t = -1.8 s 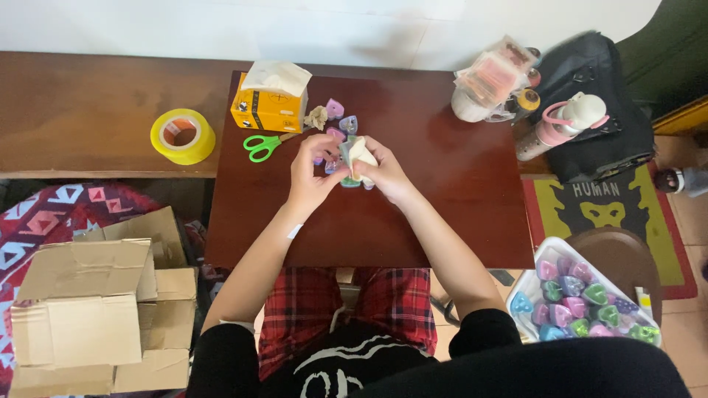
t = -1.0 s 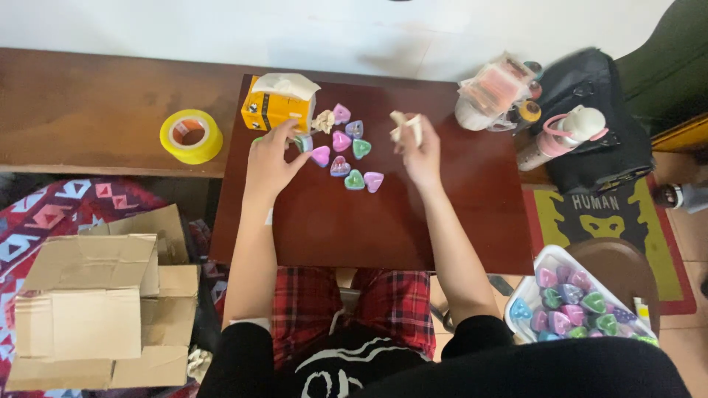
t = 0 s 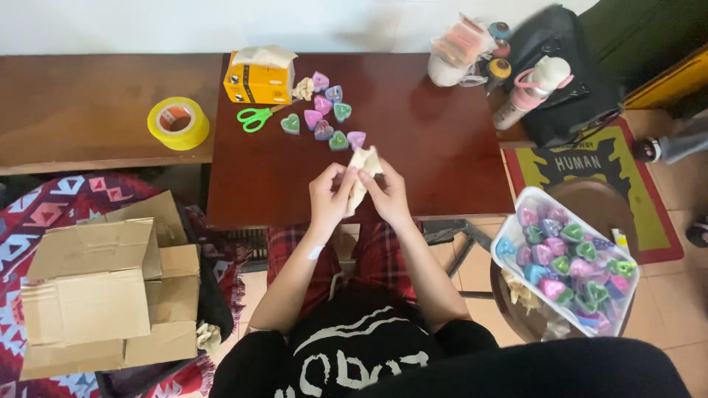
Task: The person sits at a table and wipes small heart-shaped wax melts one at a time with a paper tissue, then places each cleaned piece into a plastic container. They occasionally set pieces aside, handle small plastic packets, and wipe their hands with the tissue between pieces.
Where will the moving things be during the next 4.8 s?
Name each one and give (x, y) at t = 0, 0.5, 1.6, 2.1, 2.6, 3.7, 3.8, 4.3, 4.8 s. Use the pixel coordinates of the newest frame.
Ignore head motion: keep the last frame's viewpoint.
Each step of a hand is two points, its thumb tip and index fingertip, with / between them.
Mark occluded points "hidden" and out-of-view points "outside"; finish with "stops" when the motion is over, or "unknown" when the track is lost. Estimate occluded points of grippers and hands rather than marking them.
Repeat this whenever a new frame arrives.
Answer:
cream paper tissue: (363, 175) (365, 197) (347, 138) (352, 134) (315, 160) (348, 132) (370, 132) (358, 138) (346, 143)
left hand: (353, 171)/(352, 178) (328, 195)/(371, 184) (325, 154)/(350, 135) (341, 141)/(352, 133) (276, 124)/(323, 92) (346, 135)/(344, 126) (365, 141)/(362, 131) (351, 146)/(361, 130) (330, 134)/(333, 130)
right hand: (363, 174)/(362, 161) (353, 211)/(335, 195) (343, 160)/(350, 121) (360, 140)/(374, 102) (327, 181)/(317, 162) (368, 130)/(373, 102) (352, 134)/(350, 107) (343, 166)/(339, 149) (356, 138)/(350, 128)

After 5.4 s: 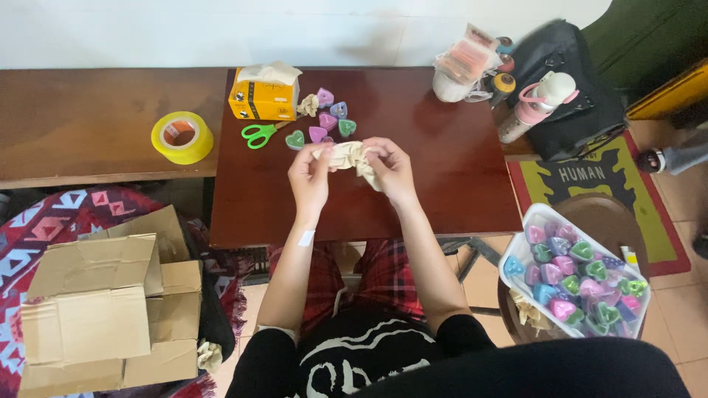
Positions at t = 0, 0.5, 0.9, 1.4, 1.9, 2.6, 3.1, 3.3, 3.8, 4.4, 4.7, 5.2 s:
cream paper tissue: (352, 158) (363, 164) (381, 148) (367, 154) (374, 151) (351, 166) (402, 170) (406, 175) (351, 154) (374, 90) (364, 79) (366, 101)
left hand: (328, 150)/(332, 146) (336, 154)/(335, 151) (382, 178)/(370, 139) (374, 172)/(371, 138) (361, 180)/(371, 155) (325, 158)/(346, 135) (404, 200)/(387, 156) (400, 204)/(413, 173) (338, 149)/(340, 141) (328, 99)/(321, 65) (375, 123)/(367, 81) (330, 89)/(357, 69)
right hand: (367, 155)/(363, 144) (357, 160)/(357, 156) (381, 149)/(363, 131) (351, 182)/(340, 160) (343, 179)/(333, 157) (344, 212)/(340, 177) (378, 141)/(387, 109) (369, 144)/(374, 122) (363, 151)/(357, 139) (387, 100)/(379, 95) (362, 96)/(382, 65) (356, 86)/(363, 65)

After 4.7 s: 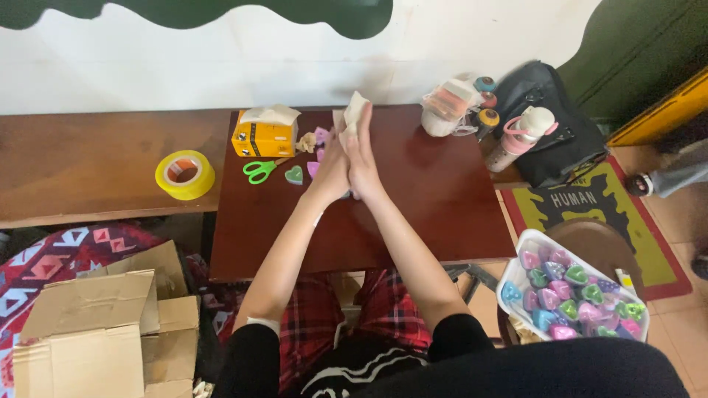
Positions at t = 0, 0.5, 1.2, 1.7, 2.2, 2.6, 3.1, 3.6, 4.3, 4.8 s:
cream paper tissue: (353, 116) (356, 135) hidden hidden (361, 145) (387, 154) (361, 139) (370, 147) (475, 263) (546, 332)
left hand: (365, 155)/(356, 117) (321, 126)/(346, 107) (351, 131)/(337, 99) (360, 146)/(347, 118) (348, 141)/(348, 140) (395, 183)/(405, 160) (350, 153)/(358, 140) (360, 162)/(365, 152) (329, 253)/(318, 246) (380, 274)/(374, 268)
right hand: (351, 133)/(369, 103) (346, 122)/(353, 102) (344, 155)/(350, 121) (335, 163)/(323, 135) (392, 118)/(388, 99) (371, 129)/(371, 117) (356, 150)/(349, 134) (373, 154)/(364, 147) (478, 257)/(482, 231) (570, 332)/(565, 318)

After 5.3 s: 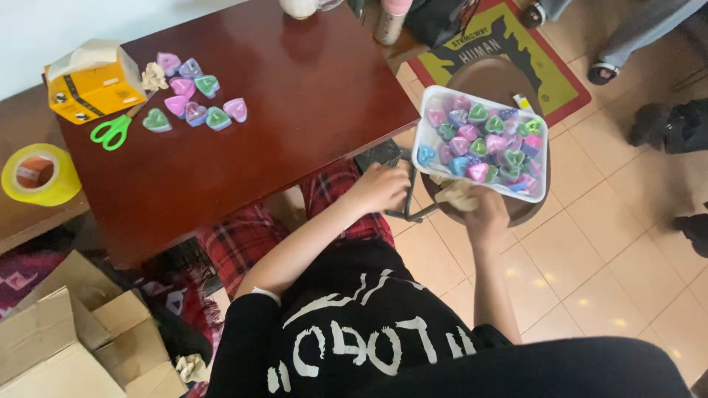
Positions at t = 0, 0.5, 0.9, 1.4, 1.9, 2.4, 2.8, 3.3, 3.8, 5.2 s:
cream paper tissue: (457, 196) (534, 199) (510, 204) (518, 207) (520, 208) (483, 192) hidden hidden hidden hidden
small green checked plastic packet: hidden hidden hidden hidden hidden hidden hidden hidden outside (189, 106)
left hand: (405, 193)/(407, 186) (424, 199)/(428, 193) (411, 199)/(413, 194) (298, 178)/(298, 170) (186, 142)/(183, 134) (191, 132)/(181, 123) (220, 68)/(209, 65) (332, 8)/outside (341, 26)/(331, 18) (193, 105)/(199, 95)
right hand: (475, 199)/(477, 189) (537, 212)/(540, 208) (511, 218)/(509, 201) (517, 219)/(519, 212) (523, 216)/(523, 217) (503, 154)/(524, 140) outside outside outside (192, 90)/(189, 84)

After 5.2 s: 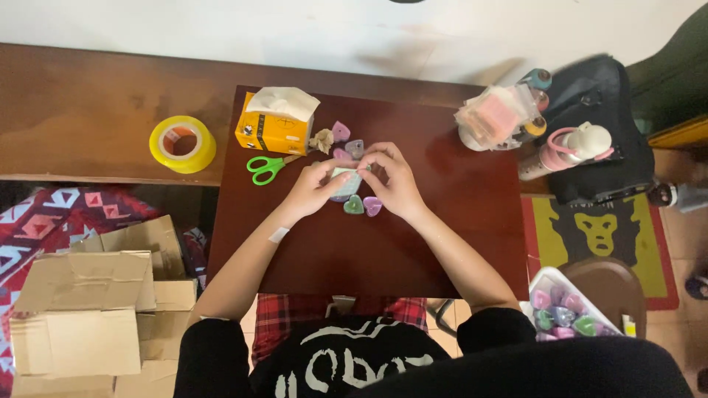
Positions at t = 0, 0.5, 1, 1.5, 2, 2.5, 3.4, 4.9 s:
green heart-shaped wax melt: hidden (362, 174) (378, 160) (364, 167) (356, 167) (358, 164) (356, 172) hidden
small green checked plastic packet: (345, 181) (333, 173) (333, 177) (345, 169) hidden hidden (341, 180) (352, 181)
left hand: (347, 179)/(354, 166) (333, 171)/(332, 164) (335, 175)/(334, 170) (346, 175)/(340, 158) (345, 176)/(341, 152) (346, 173)/(347, 154) (356, 182)/(348, 151) (344, 170)/(349, 153)
right hand: (359, 176)/(360, 171) (363, 185)/(368, 164) (385, 176)/(381, 147) (371, 182)/(373, 152) (366, 171)/(359, 155) (369, 170)/(361, 154) (360, 182)/(364, 163) (368, 170)/(367, 169)

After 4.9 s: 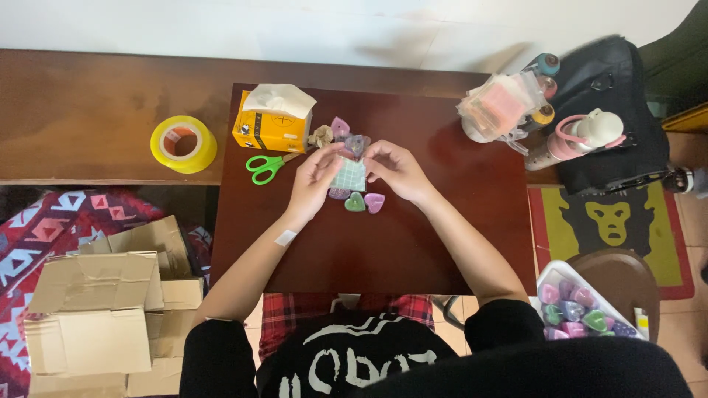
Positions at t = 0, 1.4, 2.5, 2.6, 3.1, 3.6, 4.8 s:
small green checked plastic packet: (350, 175) (355, 174) (357, 175) (358, 172) (360, 173) (381, 157) (443, 146)
left hand: (341, 164)/(345, 146) (335, 161)/(338, 158) (339, 168)/(340, 167) (341, 171)/(336, 163) (346, 177)/(349, 162) (338, 165)/(336, 145) (434, 160)/(446, 134)
right hand: (366, 163)/(364, 162) (369, 159)/(366, 156) (372, 159)/(372, 161) (371, 164)/(374, 160) (376, 166)/(373, 159) (391, 164)/(392, 149) (514, 106)/(525, 91)

